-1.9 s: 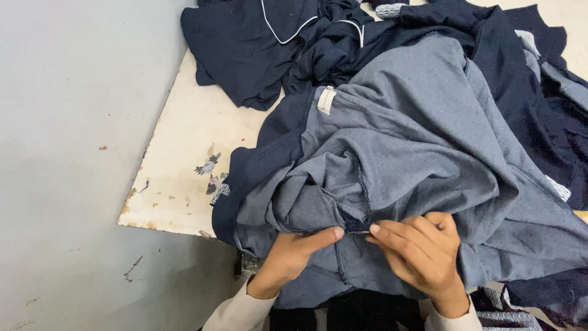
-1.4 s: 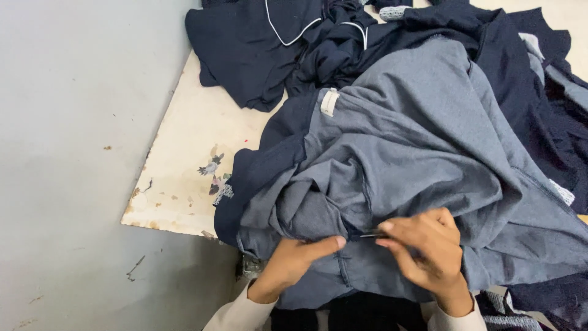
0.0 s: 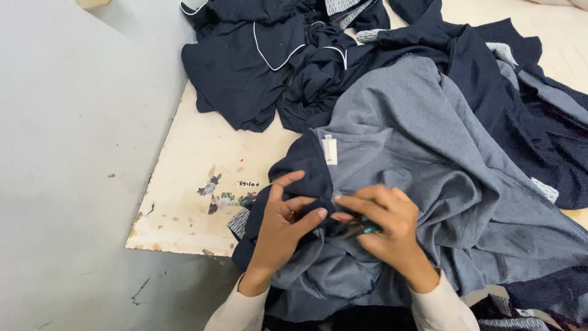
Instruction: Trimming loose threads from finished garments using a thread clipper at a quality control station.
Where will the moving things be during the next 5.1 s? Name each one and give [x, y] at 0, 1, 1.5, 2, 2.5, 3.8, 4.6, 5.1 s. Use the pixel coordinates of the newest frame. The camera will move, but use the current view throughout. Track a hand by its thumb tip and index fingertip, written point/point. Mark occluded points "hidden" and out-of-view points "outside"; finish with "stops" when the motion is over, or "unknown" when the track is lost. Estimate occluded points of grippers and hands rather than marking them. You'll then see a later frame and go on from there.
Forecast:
teal thread clipper: [360, 227] [361, 224] [359, 222] [361, 246] [347, 272] [356, 253] [329, 258] [362, 230]
navy shirt with grey inside and white trim: [400, 184] [397, 186] [398, 187] [397, 187] [396, 186] [398, 190] [394, 195] [395, 190]
left hand: [321, 210]/[304, 174] [322, 224]/[304, 189] [328, 228]/[308, 196] [334, 237]/[329, 230] [340, 245]/[328, 232] [318, 251]/[314, 246] [309, 256]/[308, 251] [211, 240]/[204, 241]
right hand: [339, 214]/[341, 201] [346, 223]/[351, 216] [348, 222]/[351, 218] [343, 226]/[333, 225] [359, 254]/[339, 239] [339, 255]/[352, 242] [321, 263]/[341, 254] [345, 234]/[337, 226]

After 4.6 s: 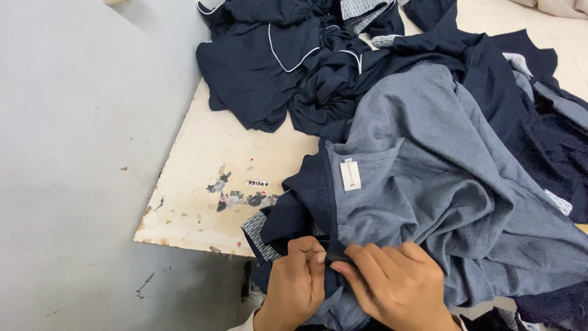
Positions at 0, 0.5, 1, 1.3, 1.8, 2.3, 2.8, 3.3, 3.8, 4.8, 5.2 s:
teal thread clipper: [342, 257] [374, 232] [475, 182] [562, 188] [521, 205] [514, 205] [515, 204] [504, 213] [349, 238] [338, 240] [343, 242]
navy shirt with grey inside and white trim: [409, 198] [410, 193] [399, 200] [401, 190] [406, 198] [403, 202] [402, 199] [393, 194] [395, 188] stops
left hand: [320, 256]/[318, 250] [225, 233]/[218, 234] [328, 273]/[309, 266] [223, 226]/[237, 201] [249, 243]/[270, 222] [282, 254]/[274, 231] [335, 236]/[329, 230] [318, 227]/[320, 226] [315, 234]/[320, 228] [314, 231]/[312, 237] [206, 237]/[205, 226]
right hand: [334, 262]/[354, 255] [357, 235]/[349, 226] [460, 167]/[466, 166] [548, 163]/[545, 165] [505, 203]/[516, 195] [502, 203]/[507, 194] [502, 201]/[508, 195] [498, 213]/[505, 197] [334, 243]/[350, 230] [325, 241]/[335, 224] [332, 259]/[343, 232]

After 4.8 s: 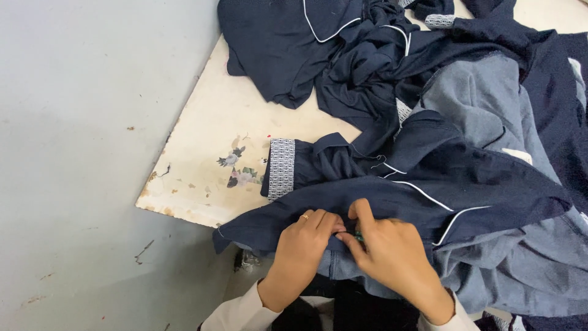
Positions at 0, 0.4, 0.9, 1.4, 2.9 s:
teal thread clipper: [358, 237] [363, 240] [417, 278] [508, 244] [410, 264]
navy shirt with grey inside and white trim: [432, 188] [431, 189] [430, 191] [433, 203] [441, 199]
left hand: [332, 223]/[330, 229] [219, 217]/[218, 205] [284, 245]/[298, 237] [287, 234]/[268, 206] [340, 274]/[328, 266]
right hand: [344, 236]/[357, 220] [348, 256]/[364, 229] [424, 279]/[415, 243] [512, 243]/[514, 227] [385, 251]/[384, 249]

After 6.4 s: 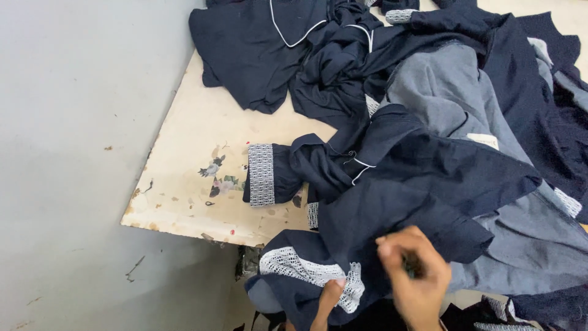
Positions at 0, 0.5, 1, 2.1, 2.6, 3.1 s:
teal thread clipper: [411, 263] [380, 260] [404, 242] [383, 278] [371, 278] [389, 323]
right hand: [382, 247]/[381, 246] [377, 263]/[354, 231] [388, 225]/[382, 223] [361, 286]/[384, 258] [352, 272]/[379, 267] [345, 330]/[371, 280]

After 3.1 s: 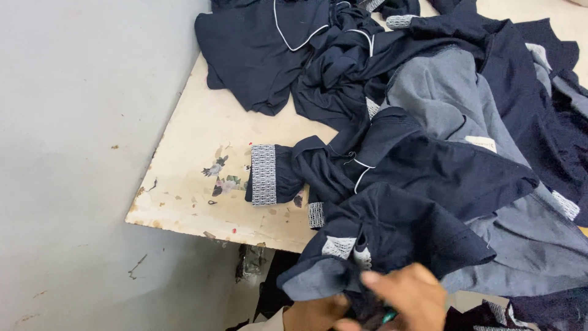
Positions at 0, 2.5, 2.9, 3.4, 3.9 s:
teal thread clipper: [384, 316] hidden [419, 244] [515, 44] [436, 86]
navy shirt with grey inside and white trim: [418, 193] outside outside hidden hidden
navy shirt with white piping and patterned cuffs: [524, 97] [524, 97] [524, 97] [497, 113] [479, 65]
left hand: outside/[397, 319] outside [389, 291]/[401, 233] [323, 154]/[316, 119] [284, 118]/[287, 98]

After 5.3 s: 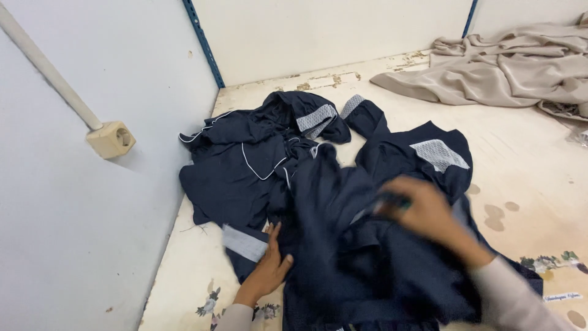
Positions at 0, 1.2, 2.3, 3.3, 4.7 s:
teal thread clipper: [397, 200] [541, 192] [494, 305] hidden [366, 219]
navy shirt with white piping and patterned cuffs: [377, 248] [384, 260] [398, 251] [379, 281] [376, 219]
left hand: [292, 253]/[279, 223] [159, 255]/[146, 249] [293, 247]/[299, 238] [208, 227]/[233, 229] [285, 252]/[291, 220]
right hand: [378, 210]/[379, 193] [516, 190]/[544, 177] [464, 315]/[446, 271] [367, 275]/[360, 269] [344, 224]/[338, 214]

